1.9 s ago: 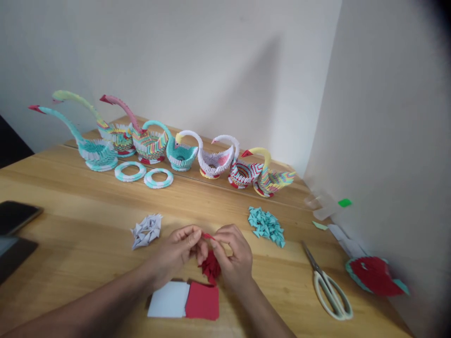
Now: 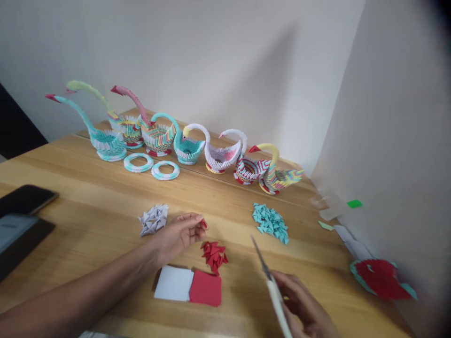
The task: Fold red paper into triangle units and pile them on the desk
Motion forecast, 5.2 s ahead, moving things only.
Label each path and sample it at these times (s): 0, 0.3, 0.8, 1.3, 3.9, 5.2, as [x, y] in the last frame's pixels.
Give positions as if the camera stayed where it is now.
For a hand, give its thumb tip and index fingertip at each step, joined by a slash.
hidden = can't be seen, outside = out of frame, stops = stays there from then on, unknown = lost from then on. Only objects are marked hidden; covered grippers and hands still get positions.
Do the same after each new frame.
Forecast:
white-handled scissors: [274, 291] [232, 283] [227, 276] [229, 277] [317, 288] [317, 288]
left hand: [203, 217]/[201, 223] [205, 220]/[202, 225] [208, 222]/[205, 226] [205, 216]/[203, 221] [205, 219]/[214, 212] [209, 265]/[221, 234]
right hand: [270, 299]/[261, 279] [242, 286]/[229, 268] [235, 282]/[225, 261] [236, 281]/[226, 263] [235, 289]/[229, 264] outside

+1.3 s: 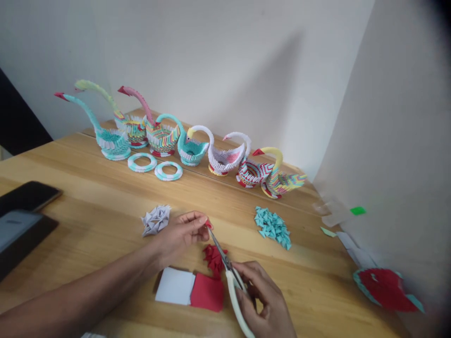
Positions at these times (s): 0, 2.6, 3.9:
white-handled scissors: [233, 282] [323, 297] [323, 297]
left hand: [209, 218]/[206, 224] [208, 222]/[217, 214] [210, 269]/[223, 237]
right hand: [239, 287]/[229, 268] [238, 294]/[232, 268] outside

